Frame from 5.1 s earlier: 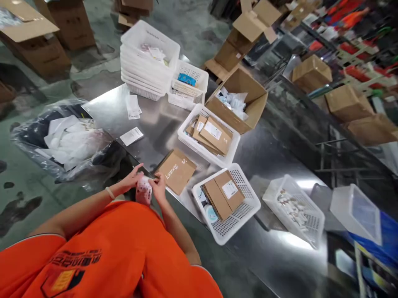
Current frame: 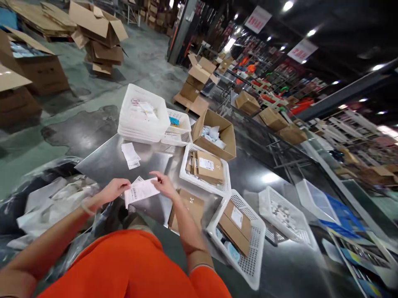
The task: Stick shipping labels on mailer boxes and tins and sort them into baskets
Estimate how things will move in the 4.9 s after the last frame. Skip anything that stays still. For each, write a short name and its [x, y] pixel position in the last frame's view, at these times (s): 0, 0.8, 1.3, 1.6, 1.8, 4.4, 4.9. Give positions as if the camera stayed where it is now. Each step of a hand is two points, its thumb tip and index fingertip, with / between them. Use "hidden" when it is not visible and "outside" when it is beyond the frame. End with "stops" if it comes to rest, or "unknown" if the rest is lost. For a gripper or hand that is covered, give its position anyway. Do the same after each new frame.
white perforated basket of mailers: [205, 171] [205, 171] [205, 171] [205, 171] [205, 171] [276, 256] [272, 267]
brown cardboard mailer: [210, 167] [210, 167] [210, 167] [210, 167] [210, 167] [268, 248] [269, 262]
white printed label slip: [137, 189] [137, 189] [139, 185] [144, 182] [151, 185] [186, 196] [186, 196]
left hand: [132, 187]/[128, 192] [87, 170]/[85, 173] [134, 194]/[131, 184] [144, 188]/[142, 188] [151, 191]/[150, 189] [200, 185]/[200, 182] [196, 176]/[191, 170]

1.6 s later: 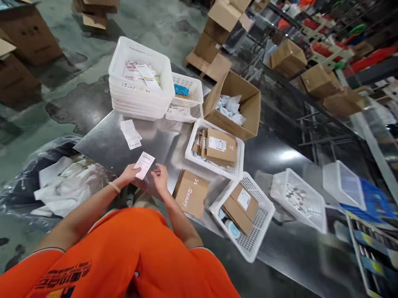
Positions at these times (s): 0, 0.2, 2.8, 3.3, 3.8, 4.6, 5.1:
white perforated basket of mailers: [215, 150] [215, 150] [283, 237] [275, 244] [290, 236] [281, 228] [281, 228]
brown cardboard mailer: [221, 147] [221, 147] [274, 230] [272, 240] [293, 222] [285, 221] [285, 221]
white printed label slip: [144, 165] [149, 168] [150, 175] stops
strip of shipping labels: hidden hidden [204, 150] [204, 150] [220, 156] [163, 172] [190, 187]
left hand: [145, 170]/[144, 169] [151, 175]/[150, 172] [207, 167]/[207, 164] [204, 157]/[200, 150] [218, 156]/[219, 159] [173, 176]/[171, 173] [196, 181]/[190, 174]
right hand: [152, 174]/[153, 167] [158, 175]/[160, 169] [330, 272]/[329, 265] [320, 259]/[315, 252] [288, 198]/[279, 197] unknown

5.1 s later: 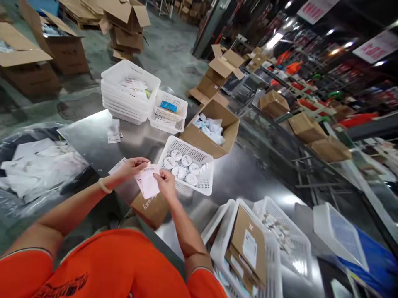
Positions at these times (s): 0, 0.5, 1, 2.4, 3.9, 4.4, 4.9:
brown cardboard mailer: [152, 207] [152, 207] [152, 207] [152, 207] [152, 207] [157, 208] [177, 184]
strip of shipping labels: [148, 180] [129, 205] [119, 219] [119, 231] [119, 213] [124, 214] [122, 214]
left hand: [149, 168]/[149, 166] [111, 212]/[112, 205] [104, 211]/[105, 209] [117, 240]/[117, 239] [120, 217]/[129, 205] [133, 213]/[142, 201] [125, 210]/[130, 191]
right hand: [150, 172]/[158, 179] [135, 203]/[141, 212] [118, 227]/[127, 227] [137, 219]/[137, 225] [146, 198]/[153, 189] [163, 213]/[165, 211] [146, 209]/[152, 202]

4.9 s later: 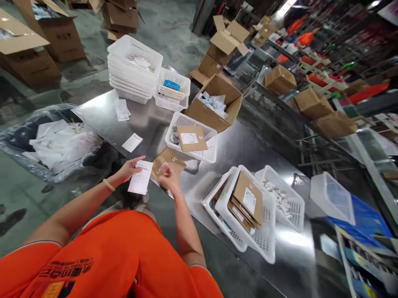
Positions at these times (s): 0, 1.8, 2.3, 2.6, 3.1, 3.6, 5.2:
brown cardboard mailer: [169, 168] [169, 168] [169, 168] [167, 169] [198, 142] [191, 140] [191, 140]
strip of shipping labels: [141, 177] [154, 179] [122, 170] [139, 183] [141, 178] [134, 186] hidden
left hand: [144, 170]/[146, 159] [150, 192]/[145, 191] [129, 178]/[131, 177] [148, 176]/[150, 170] [143, 183]/[144, 173] [136, 172]/[135, 171] unknown
right hand: [161, 170]/[165, 166] [172, 168]/[172, 168] [166, 172]/[170, 165] [174, 178]/[178, 175] [180, 167]/[187, 163] [137, 185]/[140, 187] [171, 167]/[178, 163]

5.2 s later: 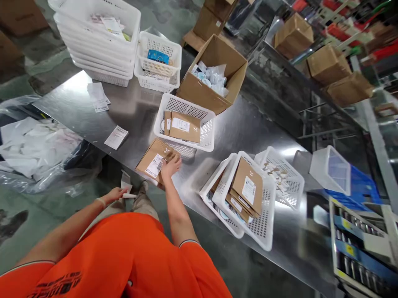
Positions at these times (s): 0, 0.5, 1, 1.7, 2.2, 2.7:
brown cardboard mailer: [158, 163] [158, 164] [174, 166] [189, 126] stops
strip of shipping labels: hidden [134, 182] [132, 180] [128, 176] [128, 161] [111, 127]
right hand: [164, 160]/[172, 155] [171, 167]/[176, 165] [183, 176]/[191, 173] [132, 178]/[138, 175] [124, 153]/[130, 156] [113, 121]/[118, 127]

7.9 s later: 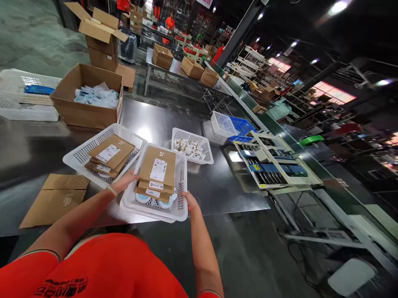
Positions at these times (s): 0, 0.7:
white perforated basket of mailers: [155, 182] [114, 149]
brown cardboard mailer: [158, 166] [121, 132]
left hand: [147, 177]/[147, 171] [98, 138]/[103, 134]
right hand: [180, 194]/[179, 188] [138, 165]/[142, 160]

